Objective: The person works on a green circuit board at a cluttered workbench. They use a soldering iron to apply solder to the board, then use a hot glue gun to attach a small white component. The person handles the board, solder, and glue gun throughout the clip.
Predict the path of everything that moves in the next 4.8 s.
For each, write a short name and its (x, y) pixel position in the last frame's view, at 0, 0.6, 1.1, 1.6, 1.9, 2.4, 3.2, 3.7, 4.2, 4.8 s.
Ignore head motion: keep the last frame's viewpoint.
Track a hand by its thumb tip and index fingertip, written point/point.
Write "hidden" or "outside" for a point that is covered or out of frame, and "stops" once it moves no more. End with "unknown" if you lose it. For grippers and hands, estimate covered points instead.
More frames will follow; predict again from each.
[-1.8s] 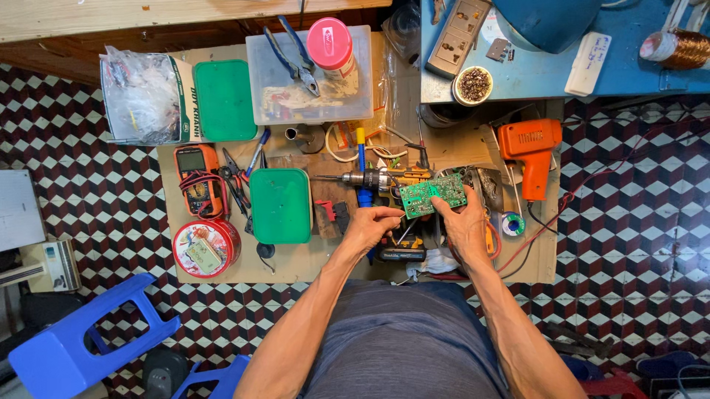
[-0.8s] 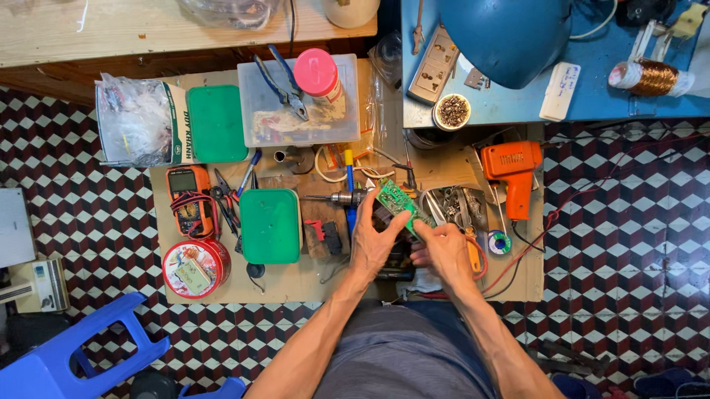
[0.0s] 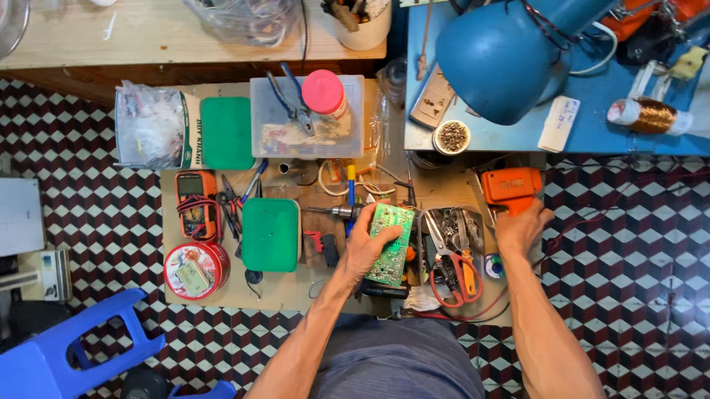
green circuit board: (389, 244) (387, 233) (386, 242) (397, 231) (396, 227) (395, 229) (399, 231) (400, 225) (405, 224) (407, 225)
orange soldering gun: (513, 191) (548, 250) (517, 181) (520, 181) (517, 181) (507, 256) (487, 260) (489, 260) (498, 260) (497, 261)
left hand: (398, 229)/(391, 203) (399, 219)/(384, 190) (393, 223)/(386, 198) (406, 222)/(392, 192) (406, 218)/(393, 189) (412, 227)/(396, 183) (418, 235)/(399, 183) (419, 234)/(397, 181) (421, 234)/(400, 187) (423, 233)/(397, 192)
right hand: (505, 215)/(532, 203) (495, 240)/(499, 229) (473, 186)/(476, 186) (475, 191)/(486, 183) (474, 192)/(487, 182) (460, 261)/(464, 249) (443, 268)/(448, 259) (447, 268)/(448, 260) (454, 267)/(453, 256) (453, 269)/(454, 260)

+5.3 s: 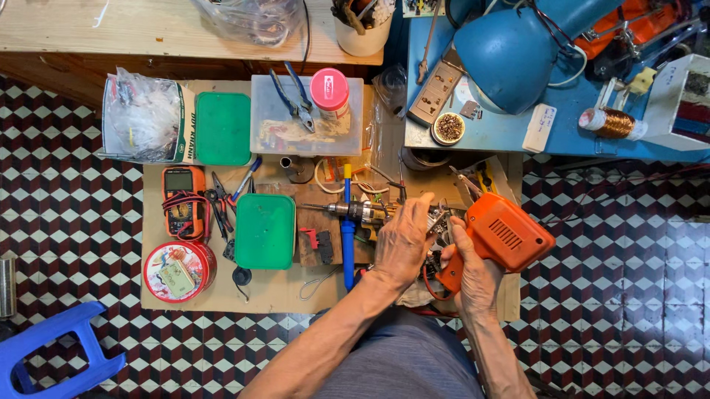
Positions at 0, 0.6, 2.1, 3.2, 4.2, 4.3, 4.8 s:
green circuit board: (434, 231) (450, 240) (417, 260) (392, 258) (404, 244) stops
orange soldering gun: (503, 236) (506, 237) (481, 245) (495, 288) (476, 273) stops
left hand: (432, 236)/(429, 195) (446, 258)/(449, 205) (424, 244)/(423, 252) (388, 234)/(396, 231) (376, 219)/(398, 222) stops
right hand: (457, 232)/(459, 221) (460, 244)/(467, 224) (435, 255)/(443, 237) (454, 296)/(453, 285) (439, 286)/(438, 279) stops

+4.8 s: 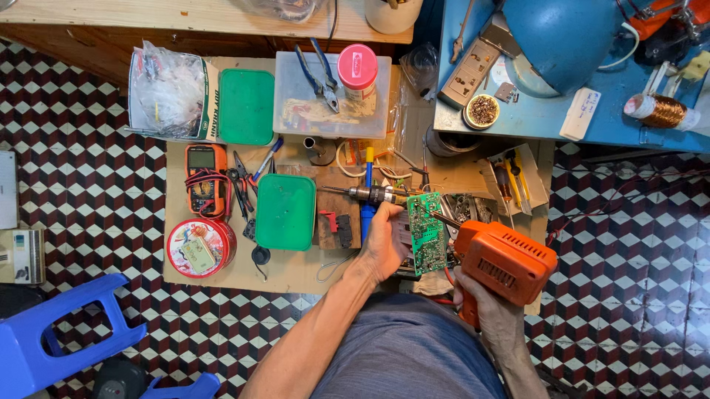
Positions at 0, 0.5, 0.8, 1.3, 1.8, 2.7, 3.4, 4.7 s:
green circuit board: (426, 233) (427, 233) (427, 234) (426, 233) (423, 230) (423, 234) (423, 235) (399, 224)
left hand: (400, 205)/(421, 209) (401, 205)/(420, 208) (402, 205)/(420, 208) (401, 204)/(421, 207) (403, 193)/(423, 200) (409, 193)/(431, 205) (409, 193)/(429, 205) (381, 186)/(388, 192)
right hand: (461, 277)/(459, 268) (461, 277)/(460, 269) (462, 277)/(459, 273) (463, 278)/(461, 273) (466, 278)/(466, 268) (465, 275)/(465, 264) (465, 275)/(468, 260) (497, 284)/(522, 263)

